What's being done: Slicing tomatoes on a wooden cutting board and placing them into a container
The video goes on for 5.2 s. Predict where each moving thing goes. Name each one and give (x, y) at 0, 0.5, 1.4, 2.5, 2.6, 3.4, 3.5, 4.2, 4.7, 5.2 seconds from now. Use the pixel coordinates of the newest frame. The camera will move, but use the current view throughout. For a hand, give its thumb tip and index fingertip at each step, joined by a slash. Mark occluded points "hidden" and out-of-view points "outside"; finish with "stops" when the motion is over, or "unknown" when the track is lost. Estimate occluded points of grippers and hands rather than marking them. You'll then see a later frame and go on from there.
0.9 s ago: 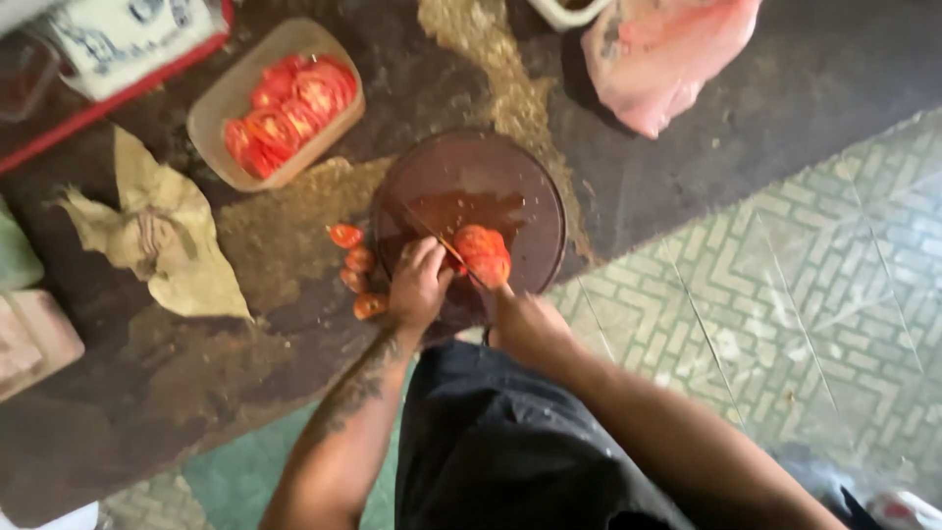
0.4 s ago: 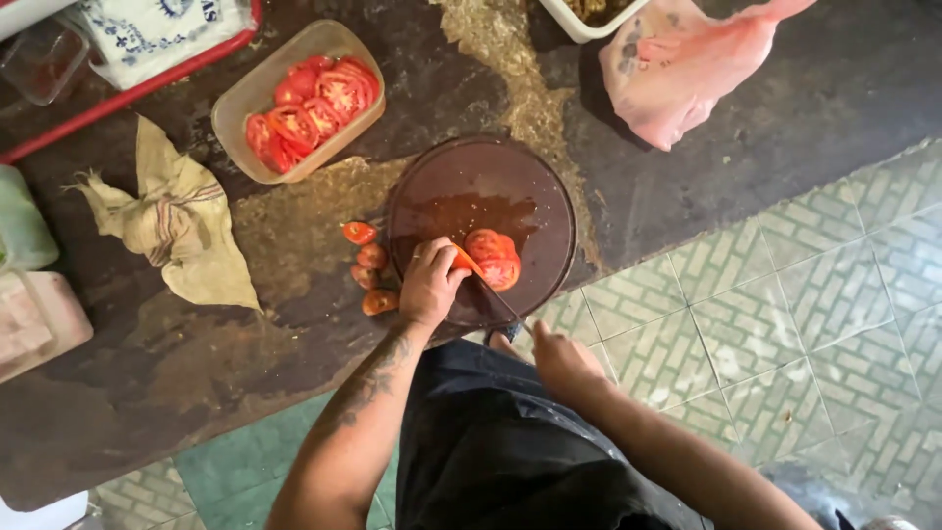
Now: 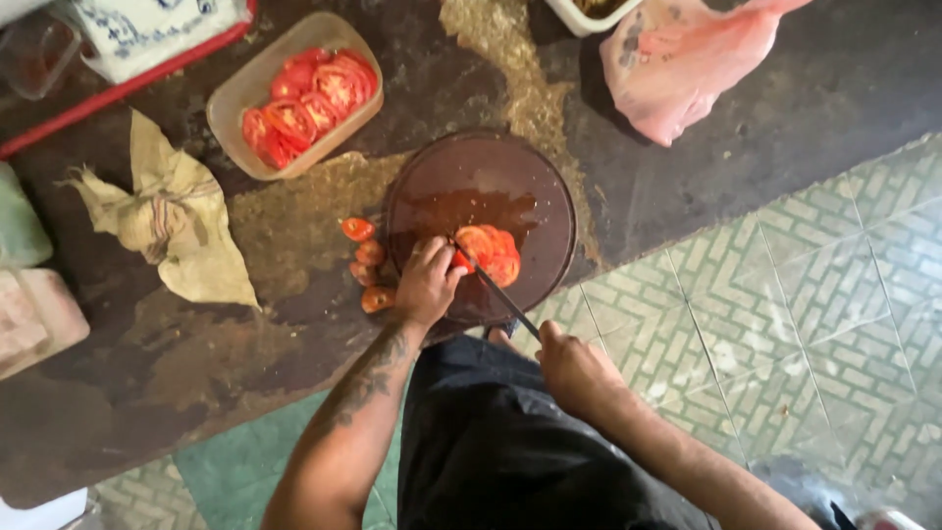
large kitchen knife: (509, 305) (487, 276) (515, 311) (488, 288) (507, 309) (465, 261) (459, 253) (442, 250) (439, 256) (470, 285)
tomato chunk: (458, 261) (459, 256) (463, 262) (456, 262) (460, 262) (461, 274) (460, 279) (457, 285) (449, 281) (454, 272)
single tomato slice: hidden hidden hidden hidden hidden (441, 235) (448, 216) stops
left hand: (469, 267)/(456, 250) (466, 266)/(460, 245) (475, 271)/(461, 254) (469, 266)/(453, 255) (471, 268)/(455, 256) (465, 270)/(460, 259) (462, 272)/(459, 261) (454, 279)/(448, 268) (452, 278)/(445, 266) (448, 270)/(443, 260)
right hand: (543, 353)/(546, 345) (510, 333)/(513, 307) (549, 356)/(552, 346) (516, 331)/(514, 313) (537, 357)/(542, 348) (500, 317)/(505, 305) (493, 308)/(497, 291) (480, 295)/(479, 284) (477, 304)/(478, 295) (494, 330)/(499, 319)

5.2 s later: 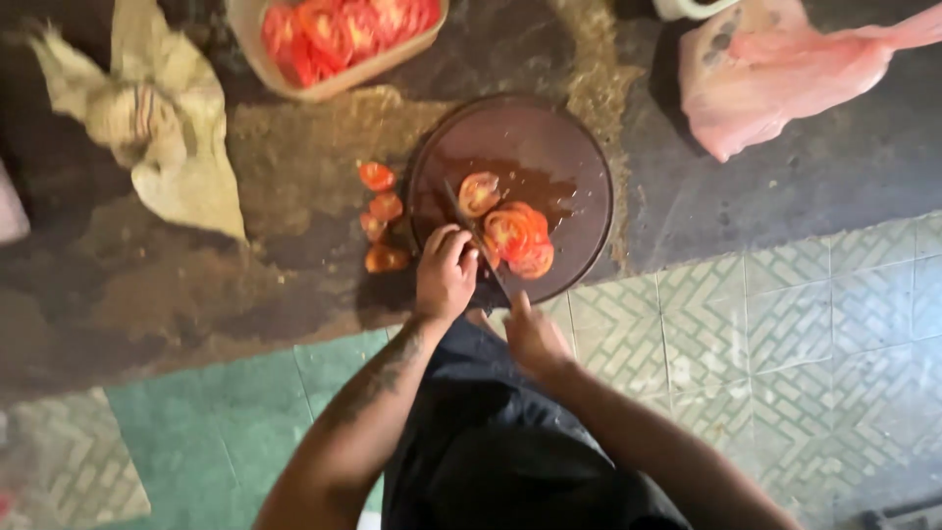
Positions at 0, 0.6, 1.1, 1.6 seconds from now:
large kitchen knife: (490, 265) (547, 241) (519, 268) (520, 294)
tomato chunk: (478, 249) (483, 263) (500, 279) (506, 278)
pile of tomato slices: (520, 238) (563, 203) stops
left hand: (472, 245)/(470, 234) (499, 277)/(486, 252) (525, 327)/(506, 269) (533, 325)/(506, 269)
right hand: (508, 318)/(513, 307) (557, 292)/(566, 298) (528, 313)/(537, 318) (531, 338)/(539, 348)

